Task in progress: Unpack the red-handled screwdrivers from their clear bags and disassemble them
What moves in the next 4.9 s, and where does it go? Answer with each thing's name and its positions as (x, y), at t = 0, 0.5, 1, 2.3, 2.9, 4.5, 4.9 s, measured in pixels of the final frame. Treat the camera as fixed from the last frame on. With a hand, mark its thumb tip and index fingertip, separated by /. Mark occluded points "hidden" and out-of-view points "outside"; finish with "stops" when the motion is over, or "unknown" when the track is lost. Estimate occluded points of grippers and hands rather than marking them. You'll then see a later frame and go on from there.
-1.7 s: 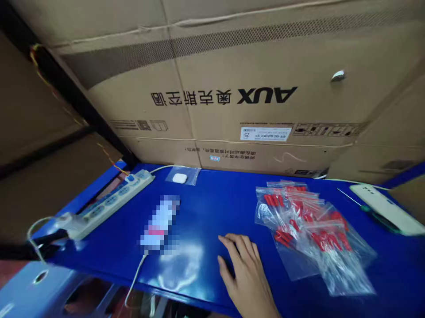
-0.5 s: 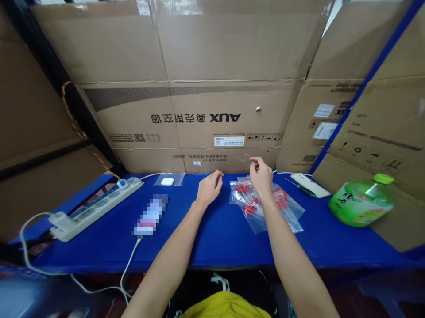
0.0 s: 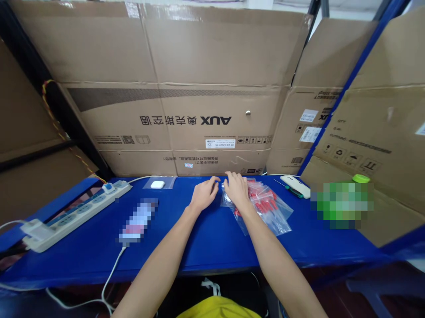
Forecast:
clear zip bag: (226, 196) (228, 195) (222, 199) (217, 178) (211, 179) (216, 180) (221, 176)
left hand: (218, 184)/(220, 182) (218, 185)/(221, 184) (216, 188)/(216, 183) (215, 177)/(215, 181) (214, 178)/(216, 181) (212, 179)/(213, 181) (209, 177)/(213, 185)
right hand: (227, 179)/(226, 174) (231, 184)/(232, 183) (222, 187)/(223, 183) (222, 177)/(220, 177) (218, 181)/(217, 183) (222, 187)/(223, 180) (228, 181)/(229, 175)

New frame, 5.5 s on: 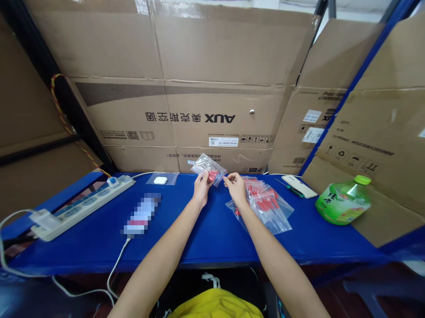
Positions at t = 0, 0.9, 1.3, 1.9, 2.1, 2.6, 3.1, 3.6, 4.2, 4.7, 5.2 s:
clear zip bag: (209, 169) (209, 170) (209, 171) (208, 171) (209, 169) (211, 167) (212, 169) (212, 168) (212, 167) (195, 166) (189, 172)
bunch of red-handled screwdrivers: (211, 174) (215, 175) (215, 175) (215, 176) (215, 176) (217, 175) (220, 175) (220, 175) (220, 174) (222, 174) (216, 186)
left hand: (209, 171)/(210, 171) (214, 172)/(209, 172) (213, 173)/(208, 174) (217, 174)/(209, 170) (217, 174)/(211, 170) (215, 173)/(211, 174) (219, 176)/(215, 178) (218, 174)/(213, 177) (217, 175)/(214, 177) (197, 170)/(196, 173) (188, 173)/(187, 175)

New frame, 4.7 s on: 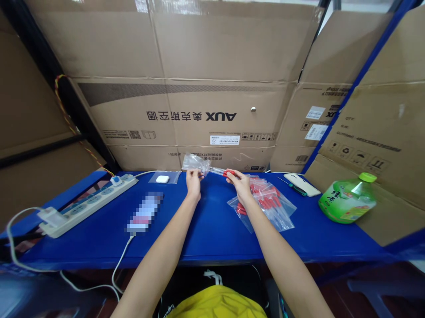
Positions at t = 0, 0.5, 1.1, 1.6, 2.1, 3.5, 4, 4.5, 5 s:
clear zip bag: (196, 164) (190, 171) (192, 172) (195, 173) (200, 177) (198, 175) stops
bunch of red-handled screwdrivers: (224, 172) (217, 184) (218, 189) (215, 192) (214, 194) (210, 198) stops
left hand: (199, 169)/(197, 171) (189, 172)/(188, 173) (191, 173)/(190, 174) (193, 173)/(192, 174) (196, 177)/(196, 178) (193, 175)/(194, 175) (193, 176)/(194, 176) (193, 176)/(194, 176) (197, 173)/(195, 173)
right hand: (227, 173)/(226, 170) (220, 186)/(215, 183) (220, 195)/(215, 190) (215, 200)/(214, 192) (212, 194)/(215, 195) (204, 201)/(208, 195) (205, 203)/(206, 200) (215, 198)/(207, 195) (215, 200)/(208, 194)

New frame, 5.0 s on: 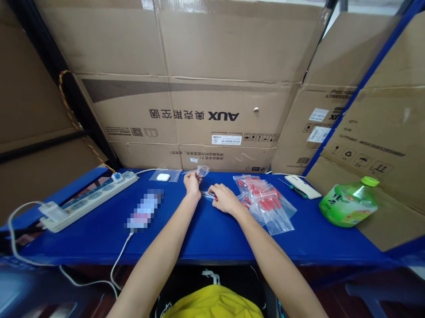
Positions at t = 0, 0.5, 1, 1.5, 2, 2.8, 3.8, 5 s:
clear zip bag: (201, 172) (201, 171) (210, 167) (213, 163) (218, 167) (216, 175) (214, 196) (213, 190)
left hand: (198, 172)/(195, 172) (198, 171)/(195, 172) (215, 171)/(210, 171) (210, 169)/(206, 171) (212, 169)/(211, 168) (207, 164)/(206, 167) (221, 176)/(220, 179) (217, 173)/(215, 175)
right hand: (215, 199)/(208, 193) (216, 200)/(210, 197) (215, 181)/(216, 176) (225, 174)/(227, 178) (230, 171)/(231, 170) (229, 171)/(228, 174) (220, 177)/(219, 182) (221, 177)/(224, 181)

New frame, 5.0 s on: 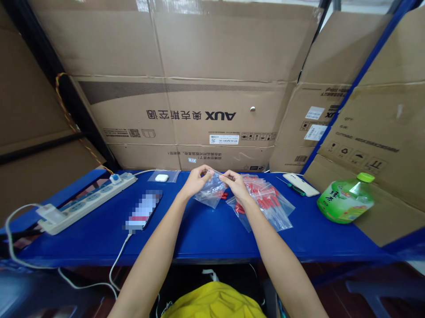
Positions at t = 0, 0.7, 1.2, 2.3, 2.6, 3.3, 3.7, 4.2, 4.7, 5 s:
clear zip bag: (211, 189) (188, 199) (182, 227) (171, 218) stops
clear zip bag: (274, 213) (274, 213) (274, 213) (234, 170) (213, 166) (209, 183) (208, 178) (211, 176) (214, 176) (216, 177)
bunch of red-handled screwdrivers: (270, 205) (270, 205) (270, 205) (233, 167) (213, 168) hidden hidden hidden hidden hidden
left hand: (215, 172)/(214, 175) (189, 179)/(187, 185) (183, 199)/(181, 191) (223, 167)/(222, 183) (216, 160)/(215, 169) (216, 175)/(213, 182) (215, 172)/(212, 179) (212, 170)/(212, 177) (216, 173)/(215, 178) (216, 175)/(215, 180)
right hand: (219, 176)/(223, 180) (224, 171)/(222, 180) (260, 180)/(259, 178) (242, 156)/(246, 152) (216, 165)/(218, 164) (220, 177)/(221, 181) (214, 179)/(212, 181) (215, 175)/(212, 176) (218, 175)/(216, 178) (218, 178)/(219, 181)

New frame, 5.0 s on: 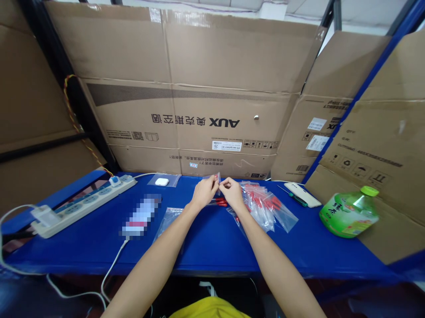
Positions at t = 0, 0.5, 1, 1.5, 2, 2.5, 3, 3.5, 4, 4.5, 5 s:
clear zip bag: (218, 184) (220, 183) (218, 185) (211, 176) (210, 176) (209, 177) (209, 176) (212, 178) stops
left hand: (218, 182)/(217, 187) (217, 179)/(216, 183) (217, 179)/(217, 183) (211, 171)/(209, 173) (212, 173)/(209, 173) (208, 173)/(207, 173) (211, 174)/(208, 174) (214, 178)/(212, 175) (215, 178)/(211, 177) (206, 173)/(205, 176) (208, 176)/(204, 177)
right hand: (220, 184)/(220, 187) (227, 184)/(228, 181) (219, 191)/(214, 181) (217, 185)/(217, 175) (217, 187)/(218, 177) (218, 186)/(219, 177) (217, 187)/(219, 176) (221, 185)/(220, 176) (217, 188)/(218, 180) stops

